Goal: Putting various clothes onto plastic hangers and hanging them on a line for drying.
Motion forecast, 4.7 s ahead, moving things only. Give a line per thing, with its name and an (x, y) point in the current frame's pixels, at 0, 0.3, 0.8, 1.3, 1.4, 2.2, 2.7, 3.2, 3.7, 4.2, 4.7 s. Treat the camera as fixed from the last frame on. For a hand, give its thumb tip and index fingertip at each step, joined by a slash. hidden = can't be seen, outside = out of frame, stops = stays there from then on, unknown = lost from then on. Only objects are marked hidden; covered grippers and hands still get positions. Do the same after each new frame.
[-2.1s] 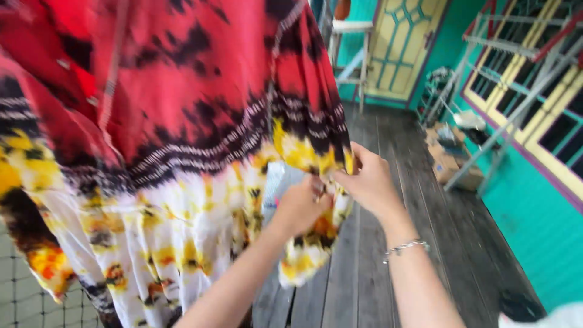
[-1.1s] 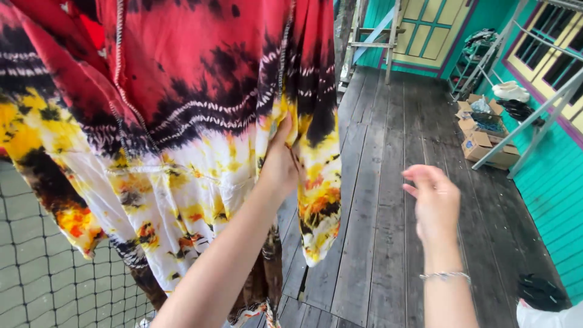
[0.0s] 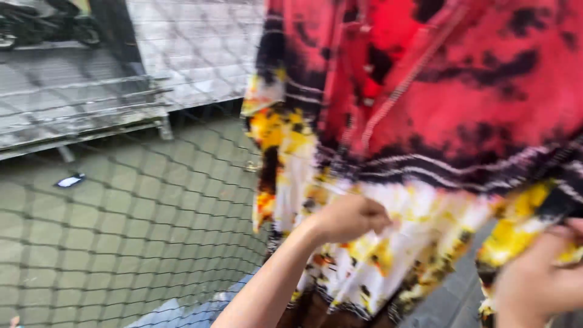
red, white and yellow tie-dye dress: (410, 164) (392, 168) (401, 149) (415, 141) (419, 139) (408, 142) (421, 136) (403, 144) (390, 145) (388, 160) (410, 167)
pale grey-blue plastic hanger: hidden (428, 3) (428, 3) (428, 3) (428, 3) outside outside outside outside outside outside
left hand: (388, 226)/(385, 229) (278, 129)/(256, 106) (276, 138)/(273, 124) (255, 122)/(252, 115) (254, 121)/(251, 113) (293, 98)/(298, 62) (324, 130)/(333, 103) (302, 94)/(302, 88) (316, 73)/(309, 81) (287, 140)/(267, 117) (320, 139)/(317, 125)
right hand: (549, 231)/(551, 232) (299, 138)/(302, 128) (326, 127)/(311, 119) (293, 133)/(291, 134) (299, 128)/(303, 129) outside outside outside outside (470, 25)/outside (506, 42)/outside

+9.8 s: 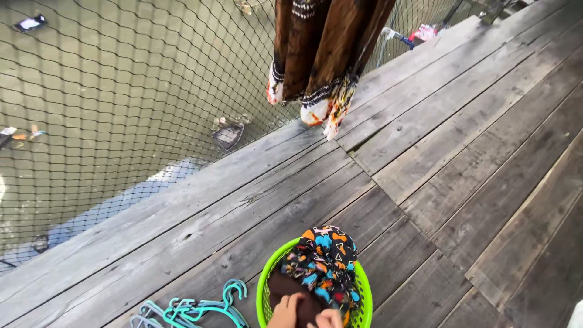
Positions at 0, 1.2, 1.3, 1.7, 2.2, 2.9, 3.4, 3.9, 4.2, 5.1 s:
dark brown garment: (293, 293) (388, 195) (360, 224) (349, 210) (321, 224) (390, 182) (380, 187) (323, 228) (316, 220) (323, 267)
right hand: (315, 316)/(324, 313) outside outside outside (412, 289)/(482, 147) unknown

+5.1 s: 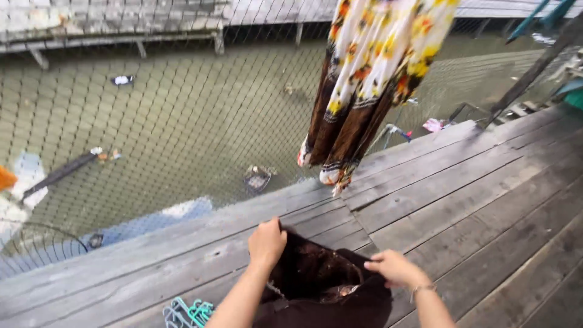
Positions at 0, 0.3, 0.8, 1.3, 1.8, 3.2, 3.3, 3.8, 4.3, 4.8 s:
dark brown garment: (319, 287) (310, 306) (318, 278) (318, 278) (318, 278) (315, 290) (315, 299) (310, 291) (295, 212) (320, 223)
green plastic hanger: (200, 312) (200, 312) (200, 312) (231, 277) (238, 284) (330, 200) (330, 199) (335, 193) (367, 183) (382, 157)
left hand: (282, 230)/(278, 225) (289, 274)/(290, 265) outside outside outside (282, 256)/(277, 246) (280, 267)/(272, 259) (266, 241)/(266, 240) (345, 215)/(347, 205) (361, 162)/(346, 157)
right hand: (366, 265)/(368, 264) (346, 275)/(351, 273) outside (249, 312)/(254, 306) (247, 318)/(248, 314) (329, 243)/(337, 244) (332, 253)/(338, 254) (337, 258)/(341, 265) (341, 224)/(340, 221) (423, 189)/(401, 190)

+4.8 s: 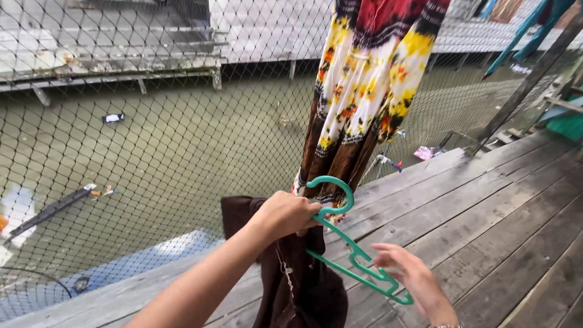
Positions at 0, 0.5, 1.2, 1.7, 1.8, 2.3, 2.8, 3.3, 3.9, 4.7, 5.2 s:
dark brown garment: (296, 278) (277, 271) (305, 258) (298, 250) (296, 237) (318, 210) (307, 238) (297, 244) (301, 255) (308, 257) (292, 248)
green plastic hanger: (332, 232) (340, 207) (290, 175) (321, 137) (330, 118) (370, 44) (336, 127) (345, 164) (355, 176) (337, 166) (332, 155)
left hand: (322, 226)/(308, 219) (323, 197)/(311, 192) (278, 177)/(259, 168) (315, 135)/(295, 126) (324, 113)/(303, 98) (358, 36)/(325, 7) (290, 122)/(302, 103) (280, 134)/(281, 123) (278, 141)/(287, 132) (305, 167)/(289, 144) (301, 163)/(299, 154)
right hand: (393, 254)/(371, 253) (315, 255)/(331, 247) (422, 187)/(400, 183) (340, 184)/(357, 160) (378, 129)/(409, 110) (382, 60)/(390, 83) (358, 138)/(360, 152) (369, 188)/(372, 205) (369, 202)/(379, 211) (352, 176)/(359, 187) (354, 201)/(371, 162)

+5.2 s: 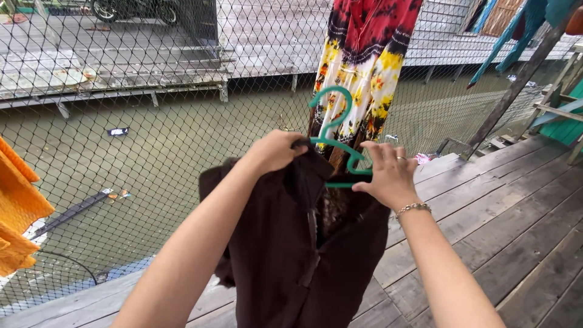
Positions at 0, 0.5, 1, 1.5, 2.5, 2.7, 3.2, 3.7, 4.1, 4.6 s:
dark brown garment: (301, 241) (300, 234) (308, 226) (311, 216) (315, 245) (307, 245) (284, 253) (289, 257) (295, 255) (288, 255)
green plastic hanger: (332, 148) (315, 143) (328, 119) (337, 98) (364, 174) (375, 187) (410, 153) (428, 141) (401, 217) (443, 171)
left hand: (306, 152)/(304, 145) (287, 145)/(286, 141) (315, 125)/(308, 126) (317, 101)/(304, 95) (288, 142)/(283, 136) (291, 147)/(294, 149) (299, 163)/(295, 168) (298, 160)/(296, 169) (310, 154)/(317, 164) (301, 154)/(299, 166)
right hand: (354, 185)/(366, 150) (410, 152)/(410, 153) (353, 159)/(354, 152) (362, 142)/(366, 125) (376, 180)/(381, 183) (389, 193)/(395, 188) (416, 174)/(410, 178) (428, 173)/(411, 185) (404, 239)/(385, 244) (459, 196)/(432, 204)

